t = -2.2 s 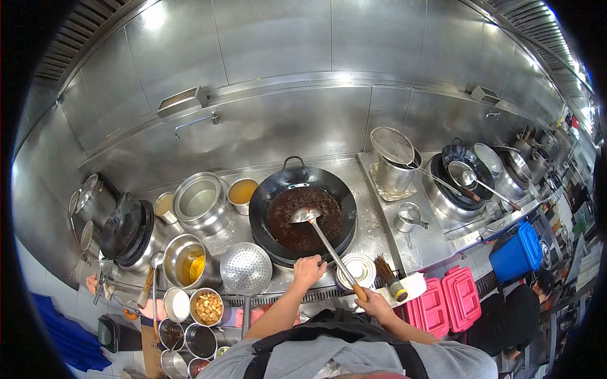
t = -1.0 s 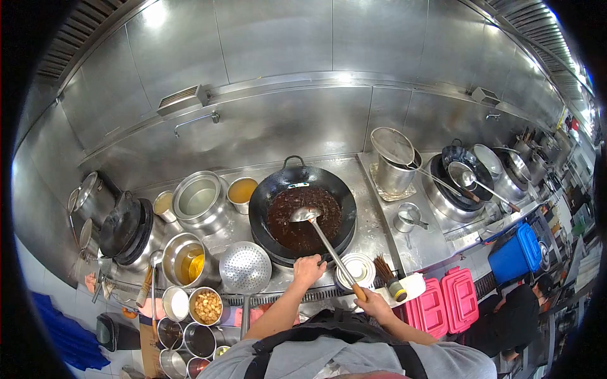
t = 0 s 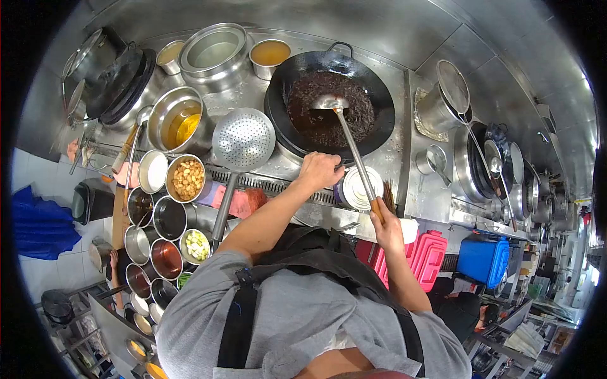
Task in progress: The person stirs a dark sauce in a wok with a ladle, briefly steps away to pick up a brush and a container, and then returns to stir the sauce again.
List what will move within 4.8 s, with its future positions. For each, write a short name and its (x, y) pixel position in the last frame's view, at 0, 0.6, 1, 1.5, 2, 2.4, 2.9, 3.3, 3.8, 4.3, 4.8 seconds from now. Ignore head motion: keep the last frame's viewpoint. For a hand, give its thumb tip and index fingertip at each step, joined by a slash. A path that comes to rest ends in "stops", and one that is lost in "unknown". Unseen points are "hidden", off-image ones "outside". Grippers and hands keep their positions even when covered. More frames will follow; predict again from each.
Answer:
long steel ladle with wooden handle: (352, 144) (390, 146) (348, 147) (388, 147) (346, 138) (387, 139) (347, 142) (384, 132) (346, 150) (382, 131) (355, 150)
right hand: (372, 212)/(380, 195) (414, 210)/(420, 194) (374, 219)/(379, 202) (409, 211)/(415, 198) (369, 203)/(374, 190) (407, 203)/(413, 190) (373, 211)/(378, 197) (402, 192)/(407, 180) (377, 222)/(382, 206) (399, 194)/(405, 182) (381, 220)/(386, 205)

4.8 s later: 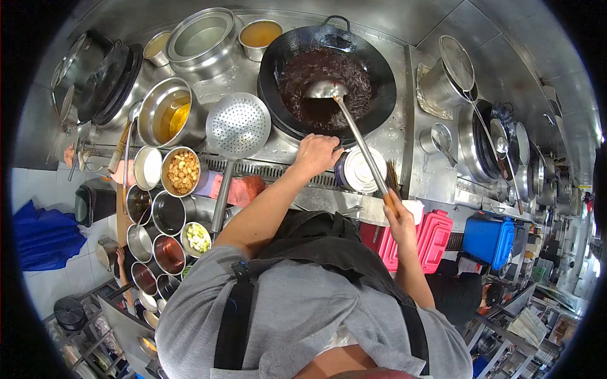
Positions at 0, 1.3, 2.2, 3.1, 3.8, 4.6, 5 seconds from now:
long steel ladle with wooden handle: (355, 131) (364, 113) (348, 115) (350, 128) (376, 137) (389, 130) (342, 123)
right hand: (385, 205)/(390, 189) (394, 212)/(400, 185) (373, 182)/(377, 163) (381, 199)/(385, 178) (405, 214)/(411, 193) (415, 200)/(420, 179) (373, 195)/(377, 174)

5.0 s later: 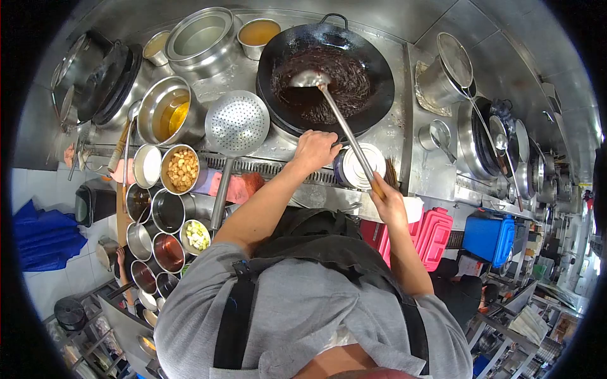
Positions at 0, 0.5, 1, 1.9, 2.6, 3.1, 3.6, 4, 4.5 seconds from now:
long steel ladle with wooden handle: (340, 119) (385, 116) (344, 113) (348, 119) (377, 139) (359, 101) (371, 140) (354, 104) (377, 140)
right hand: (372, 191)/(376, 170) (408, 185)/(414, 166) (373, 181)/(376, 161) (378, 188)/(384, 169) (411, 212)/(417, 194) (382, 165)/(388, 148) (405, 214)/(411, 195) (375, 167)/(382, 150) (408, 215)/(414, 196)

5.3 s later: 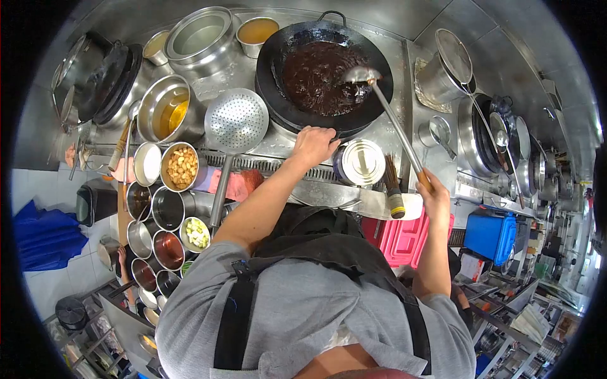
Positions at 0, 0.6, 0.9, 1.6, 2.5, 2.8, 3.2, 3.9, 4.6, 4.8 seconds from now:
long steel ladle with wooden handle: (390, 114) (347, 99) (381, 102) (344, 91) (352, 95) (370, 123) (354, 130) (388, 125) (376, 95) (404, 108)
left hand: (339, 140)/(329, 138) (339, 141)/(329, 138) (339, 141)/(329, 138) (338, 140)/(329, 138) (338, 140)/(329, 138) (339, 141)/(330, 138) (339, 141)/(330, 138) (339, 140)/(330, 138) (341, 163)/(336, 154) (339, 217)/(335, 216)
right hand: (418, 182)/(425, 166) (371, 161)/(376, 145) (407, 171)/(414, 155) (372, 157)/(378, 142) (383, 157)/(388, 146) (408, 200)/(412, 187) (390, 208)/(396, 191) (422, 194)/(427, 177) (407, 151)/(410, 137) (439, 163)/(441, 148)

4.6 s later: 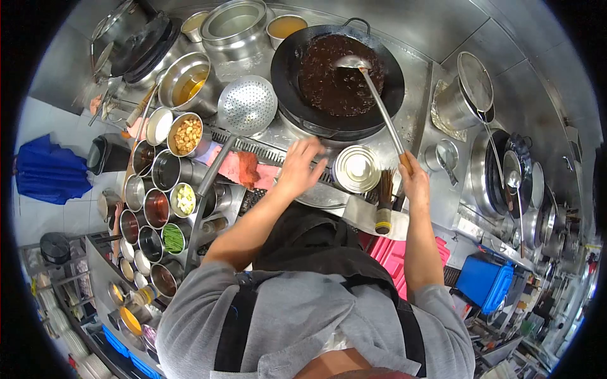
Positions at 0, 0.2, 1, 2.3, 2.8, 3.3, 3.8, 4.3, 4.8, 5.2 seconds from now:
long steel ladle with wooden handle: (378, 101) (405, 119) (377, 96) (404, 106) (367, 119) (399, 84) (387, 122) (385, 128) stops
left hand: (325, 158)/(321, 147) (317, 215)/(313, 213) (343, 231)/(347, 218) (325, 230)/(327, 219) (281, 248)/(275, 245) (281, 258)/(273, 255) (287, 239)/(281, 235) (289, 241)/(284, 236) (295, 240)/(288, 235) (296, 240)/(291, 235)
right hand: (401, 163)/(407, 149) (433, 183)/(439, 167) (408, 153)/(411, 135) (438, 168)/(442, 150) (407, 177)/(407, 160) (427, 145)/(427, 130) (418, 181)/(419, 164) (408, 194)/(412, 174) stops

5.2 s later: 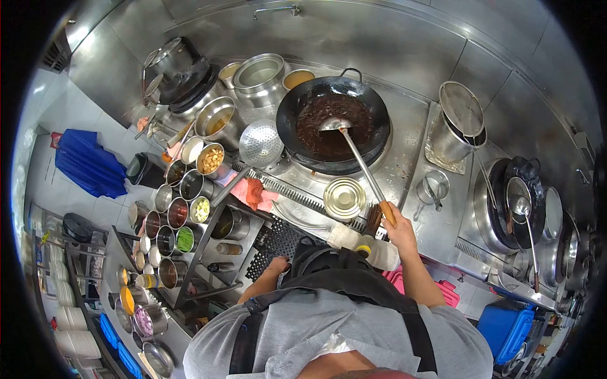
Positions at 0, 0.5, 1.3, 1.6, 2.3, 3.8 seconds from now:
long steel ladle with wooden handle: (358, 157) (357, 156) (357, 157) (357, 157) (357, 157) (362, 121)
right hand: (384, 218)/(391, 200) (383, 218)/(389, 199) (383, 219)/(389, 201) (383, 218)/(390, 199) (383, 218)/(390, 199) (392, 165)/(393, 151)

